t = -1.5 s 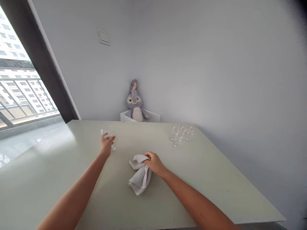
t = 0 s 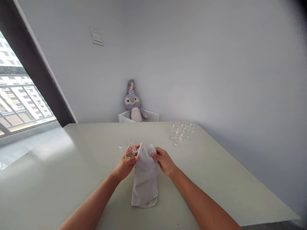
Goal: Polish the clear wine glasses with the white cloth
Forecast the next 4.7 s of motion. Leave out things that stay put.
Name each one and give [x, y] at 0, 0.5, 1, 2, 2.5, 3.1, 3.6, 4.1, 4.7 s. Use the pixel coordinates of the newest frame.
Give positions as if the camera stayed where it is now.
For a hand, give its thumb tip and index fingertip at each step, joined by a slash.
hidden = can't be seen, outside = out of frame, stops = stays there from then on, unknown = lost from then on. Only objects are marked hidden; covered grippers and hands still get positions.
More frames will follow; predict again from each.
white cloth: [145, 176] [146, 178] [142, 178] [161, 159] [143, 165] [150, 164] [152, 162] [155, 162] [155, 154]
clear wine glass: [129, 151] [128, 150] [119, 145] [132, 146] [136, 154] [143, 157] [147, 156] [149, 157] [146, 159]
left hand: [139, 157]/[136, 152] [138, 158]/[136, 153] [131, 152]/[129, 148] [135, 152]/[131, 144] [140, 158]/[139, 147] [143, 162]/[141, 160] [147, 163]/[146, 154] [149, 164]/[149, 159] [145, 159]/[145, 167]
right hand: [153, 155]/[153, 155] [152, 156]/[155, 157] [152, 154]/[146, 156] [163, 145]/[162, 147] [146, 161]/[142, 150] [149, 167]/[145, 163] [153, 159]/[149, 159] [154, 164]/[154, 163] [156, 159]/[155, 158]

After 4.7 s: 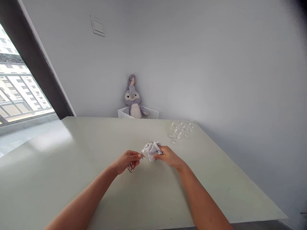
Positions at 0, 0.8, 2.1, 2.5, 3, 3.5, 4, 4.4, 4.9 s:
white cloth: [152, 151] [153, 151] [141, 163] [141, 152] [135, 176] [135, 176] [135, 176] [138, 175] [136, 165]
clear wine glass: [143, 155] [149, 158] [137, 153] [132, 148] [131, 147] [192, 145] [188, 134] [185, 134] [185, 134]
left hand: [142, 155]/[141, 162] [144, 161]/[145, 157] [136, 147]/[137, 143] [131, 145]/[126, 139] [137, 153]/[126, 139] [142, 159]/[141, 144] [132, 154]/[137, 148] [136, 163]/[141, 153] [135, 145]/[135, 143]
right hand: [153, 155]/[152, 155] [154, 146]/[152, 151] [144, 154]/[143, 158] [146, 148]/[144, 149] [145, 157]/[145, 147] [183, 149]/[182, 148] [185, 138]/[184, 141] [180, 147]/[179, 148] [149, 173]/[147, 170]

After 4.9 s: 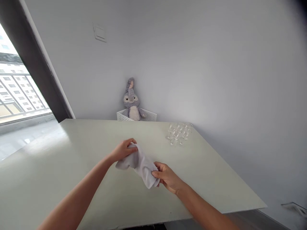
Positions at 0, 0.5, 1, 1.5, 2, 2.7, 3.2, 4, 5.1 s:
white cloth: [140, 165] [143, 169] [132, 137] [43, 153] [142, 176] [199, 172] [187, 175] stops
clear wine glass: [171, 137] [171, 137] [171, 137] [171, 137] [171, 137] [171, 137] [171, 138] [134, 136] [103, 131]
clear wine glass: hidden hidden hidden hidden hidden hidden hidden [167, 133] [132, 147]
left hand: [137, 147]/[137, 145] [154, 176]/[150, 162] [140, 143]/[139, 136] [64, 144]/[53, 146] [141, 174]/[142, 162] [147, 161]/[147, 157] [149, 156]/[149, 154] [137, 141]/[137, 141] [137, 147]/[137, 148]
right hand: [151, 172]/[149, 170] [169, 173]/[167, 169] [169, 174]/[167, 176] [169, 174]/[166, 177] [166, 175]/[160, 174] [188, 163]/[187, 161] [167, 143]/[167, 141] [162, 135]/[163, 135] [137, 152]/[131, 152]

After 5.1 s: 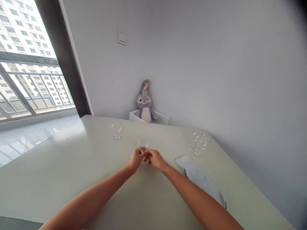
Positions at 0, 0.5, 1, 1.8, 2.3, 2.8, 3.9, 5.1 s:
clear wine glass: [199, 146] [199, 146] [210, 149] [150, 147] [137, 139] [125, 133] [127, 130] [127, 130]
clear wine glass: [143, 149] [111, 138] stops
clear wine glass: hidden hidden [195, 142] [195, 142] [195, 142] [195, 141] [130, 142] [122, 136]
clear wine glass: hidden hidden hidden hidden hidden [203, 140] [203, 140] [193, 141]
left hand: [148, 150]/[148, 150] [118, 139]/[116, 139] [117, 140]/[114, 137] [152, 156]/[151, 153] unknown
right hand: [147, 155]/[142, 154] [186, 166]/[184, 165] [205, 155]/[208, 151] [156, 157]/[153, 150] [203, 160]/[200, 161] [191, 144]/[194, 142] [142, 161]/[140, 152] [187, 141]/[188, 140]

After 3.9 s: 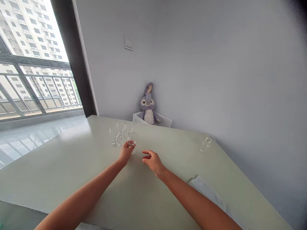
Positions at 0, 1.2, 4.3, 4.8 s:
white cloth: [211, 197] [211, 197] [225, 165] [200, 203]
clear wine glass: [132, 142] [125, 136] stops
clear wine glass: [205, 144] [194, 144] [118, 142] [118, 142]
left hand: [135, 145]/[134, 143] [133, 153]/[132, 148] [108, 149]/[102, 142] [107, 147]/[102, 144]
right hand: [144, 161]/[142, 152] [189, 144]/[191, 143] [222, 162]/[222, 159] [194, 202]/[191, 185]

